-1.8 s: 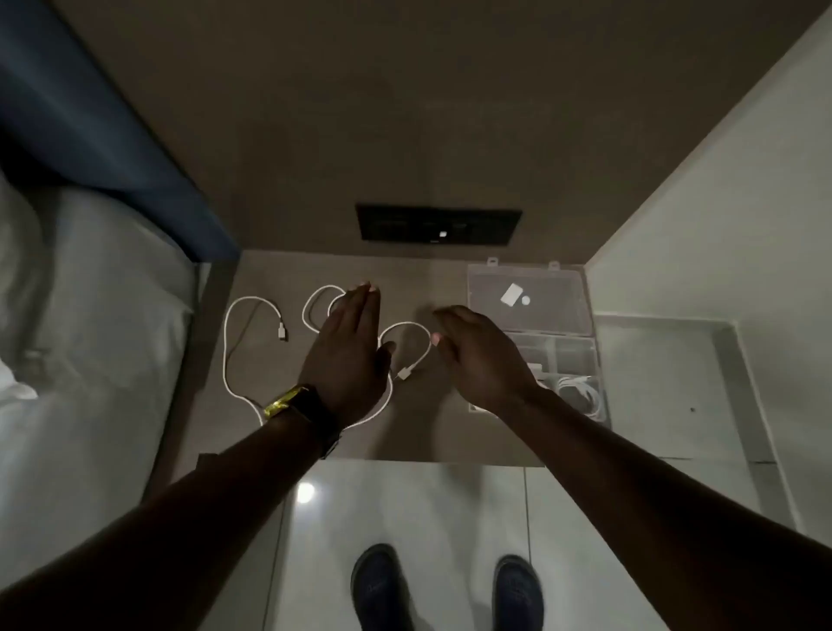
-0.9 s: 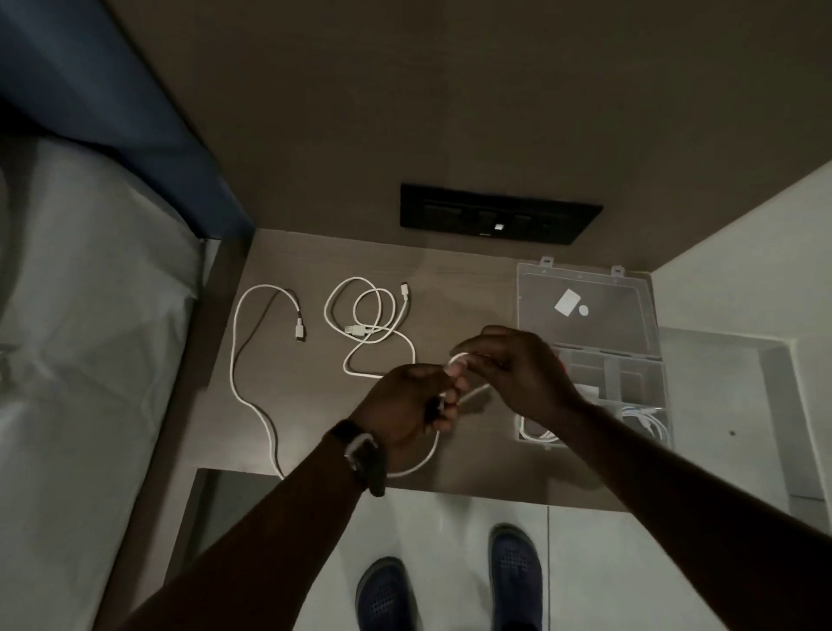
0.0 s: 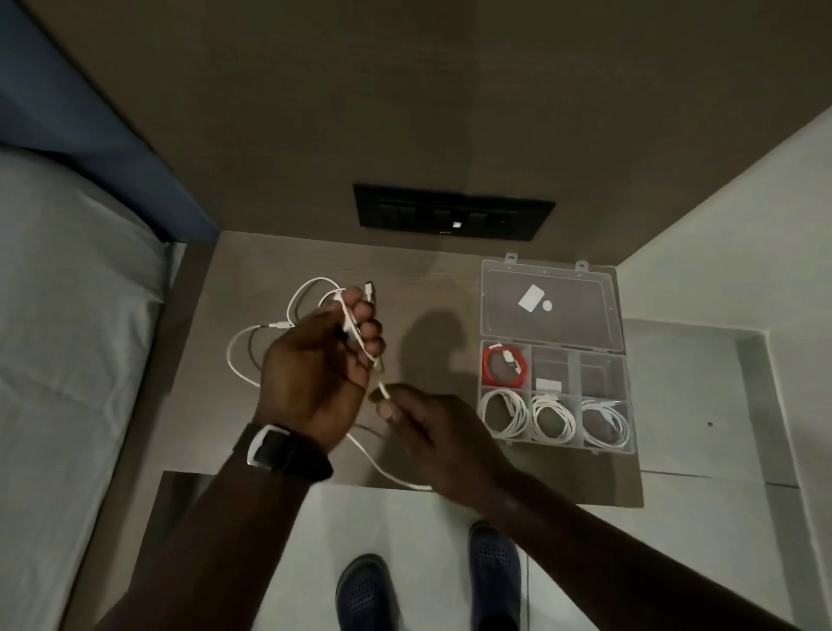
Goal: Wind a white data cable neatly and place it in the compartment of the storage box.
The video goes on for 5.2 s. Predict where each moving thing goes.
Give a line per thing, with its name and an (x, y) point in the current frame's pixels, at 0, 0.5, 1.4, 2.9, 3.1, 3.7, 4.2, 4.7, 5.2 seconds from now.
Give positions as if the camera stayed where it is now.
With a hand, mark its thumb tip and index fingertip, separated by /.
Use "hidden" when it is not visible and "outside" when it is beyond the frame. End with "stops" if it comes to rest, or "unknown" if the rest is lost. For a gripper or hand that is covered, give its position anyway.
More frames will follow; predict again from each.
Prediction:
white data cable: (370, 384) (409, 373) (370, 378) (464, 425) (469, 435) (500, 420) (580, 419) (579, 368) (573, 379)
left hand: (346, 310)/(361, 299) (375, 339)/(387, 341) (349, 322)/(364, 312) (467, 403)/(477, 412) (478, 409)/(490, 420) (475, 382)/(477, 413) (550, 399)/(559, 408) (541, 360)/(545, 358) (538, 369)/(545, 356)
right hand: (383, 407)/(377, 407) (414, 352)/(406, 372) (396, 401)/(377, 402) (469, 368)/(482, 366) (472, 364)/(479, 375) (514, 369)/(486, 382) (578, 408)/(568, 399) (569, 353)/(564, 353) (560, 376)/(559, 366)

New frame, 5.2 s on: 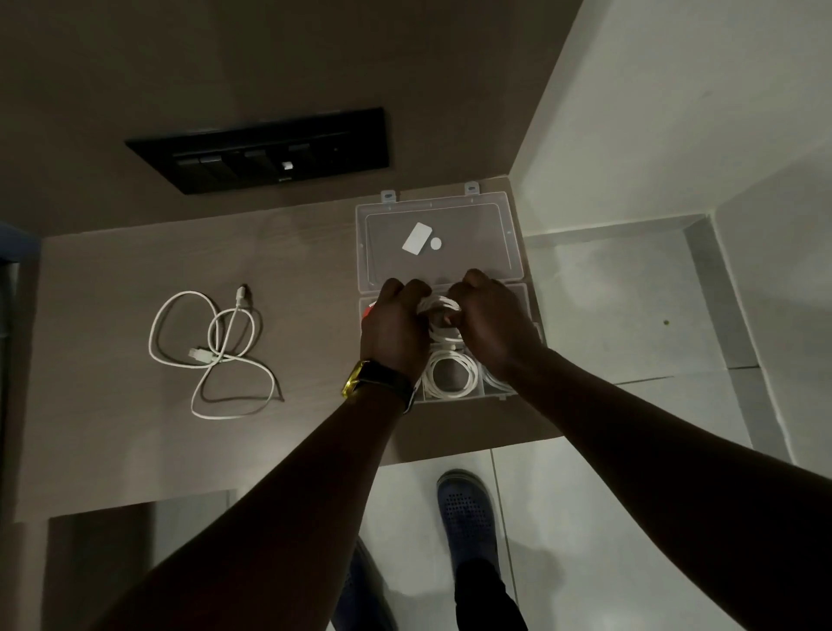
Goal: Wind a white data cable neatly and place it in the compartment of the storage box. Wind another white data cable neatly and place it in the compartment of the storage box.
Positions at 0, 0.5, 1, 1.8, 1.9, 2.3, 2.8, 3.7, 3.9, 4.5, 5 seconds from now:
white data cable: (443, 316) (441, 320) (440, 317) (426, 316) stops
white data cable: (216, 349) (216, 349) (216, 349) (216, 349) (216, 349) (216, 349) (218, 339) (213, 375) (208, 365) (240, 425) (208, 397)
left hand: (422, 313)/(428, 296) (430, 328)/(431, 305) (429, 324)/(427, 306) (381, 350)/(392, 325) (378, 351)/(385, 325) (264, 353)/(273, 339) (243, 312)/(237, 329) (176, 381)/(207, 407) (143, 393)/(199, 424) (103, 360)/(143, 344) (17, 339)/outside
right hand: (451, 315)/(451, 303) (457, 335)/(454, 317) (462, 324)/(454, 314) (448, 323)/(438, 323) (445, 320)/(437, 320) (441, 306)/(437, 304) (341, 334)/(337, 335) (193, 364)/(196, 347) (192, 366)/(184, 365) (170, 428)/(193, 432) (204, 424)/(196, 436)

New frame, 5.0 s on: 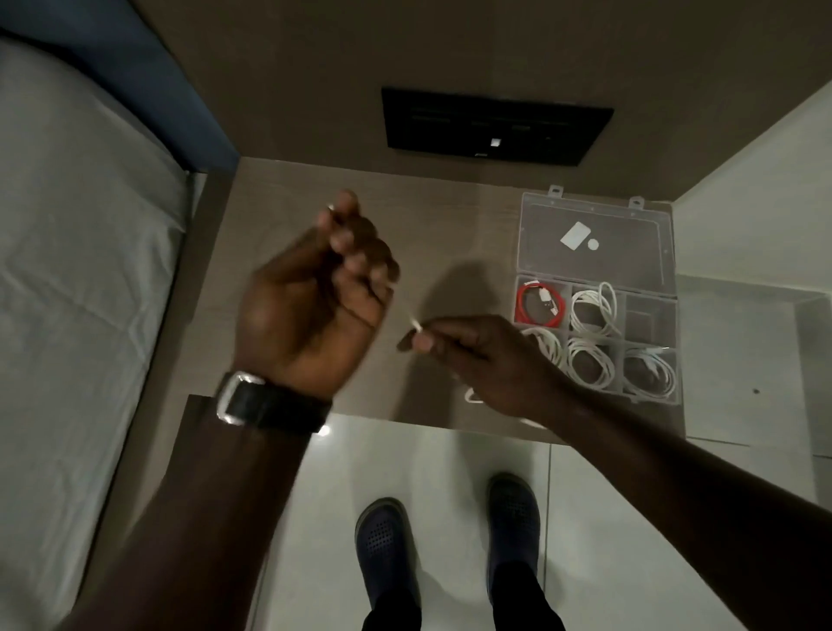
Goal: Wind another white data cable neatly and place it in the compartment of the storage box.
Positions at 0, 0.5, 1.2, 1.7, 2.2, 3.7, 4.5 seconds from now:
white data cable: (415, 323) (429, 285) (457, 318) (467, 330) (447, 324) (609, 366) (646, 315)
left hand: (339, 223)/(360, 209) (405, 259)/(430, 268) (423, 282)/(451, 300) (441, 316)/(449, 350) (430, 278)/(444, 277) (600, 341)/(589, 362) (643, 303)/(637, 298)
right hand: (421, 342)/(405, 351) (446, 271)/(454, 299) (475, 264)/(464, 282) (504, 305)/(502, 311) (477, 345)/(468, 351) (636, 338)/(616, 346) (670, 295)/(656, 298)

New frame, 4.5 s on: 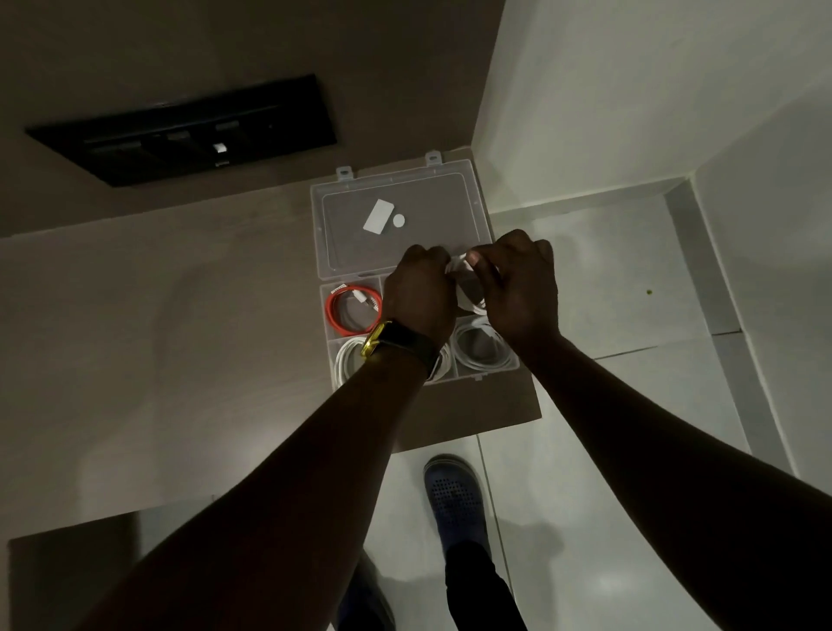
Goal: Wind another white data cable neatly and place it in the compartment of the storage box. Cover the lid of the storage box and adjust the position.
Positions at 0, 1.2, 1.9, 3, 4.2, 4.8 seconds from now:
white data cable: (417, 287) (417, 287) (417, 287) (417, 287) (412, 304) (410, 306)
clear plastic storage box with lid: (410, 269) (410, 269) (410, 269) (410, 269) (420, 333) (419, 333)
left hand: (451, 272)/(448, 266) (450, 286)/(456, 288) (452, 286)/(458, 286) (389, 268)/(400, 246) (357, 394)/(331, 345) (383, 405)/(334, 348)
right hand: (476, 254)/(472, 258) (483, 304)/(503, 245) (484, 293)/(470, 282) (507, 225)/(499, 218) (488, 362)/(508, 308) (485, 381)/(510, 313)

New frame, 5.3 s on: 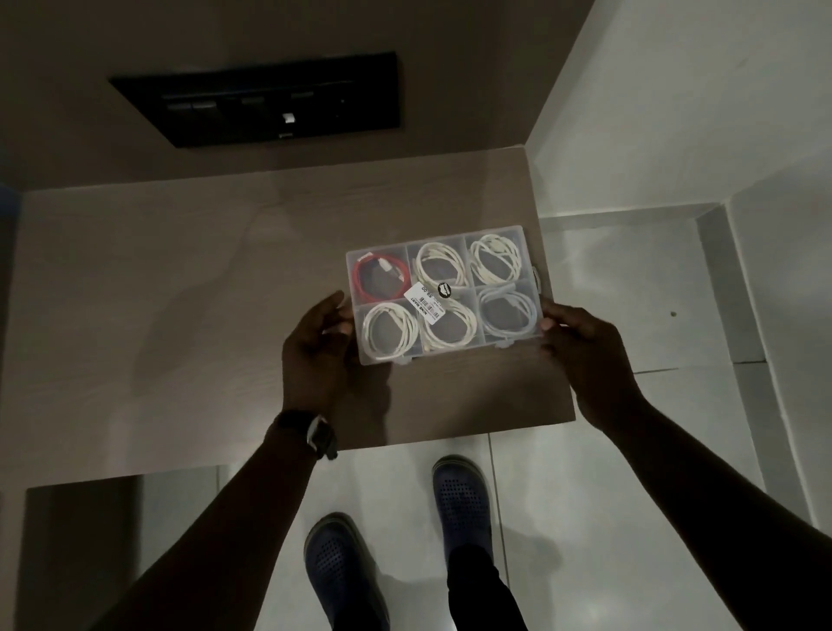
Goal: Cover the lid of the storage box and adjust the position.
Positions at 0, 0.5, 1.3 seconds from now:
white data cable: (439, 265) (409, 169) (408, 169)
white data cable: (495, 259) (462, 165) (463, 165)
clear plastic storage box with lid: (445, 295) (411, 197) (412, 196)
left hand: (348, 336)/(348, 306) (328, 230)/(322, 215) (318, 219)/(318, 207)
right hand: (543, 319)/(535, 297) (499, 229)/(496, 212) (504, 221)/(495, 205)

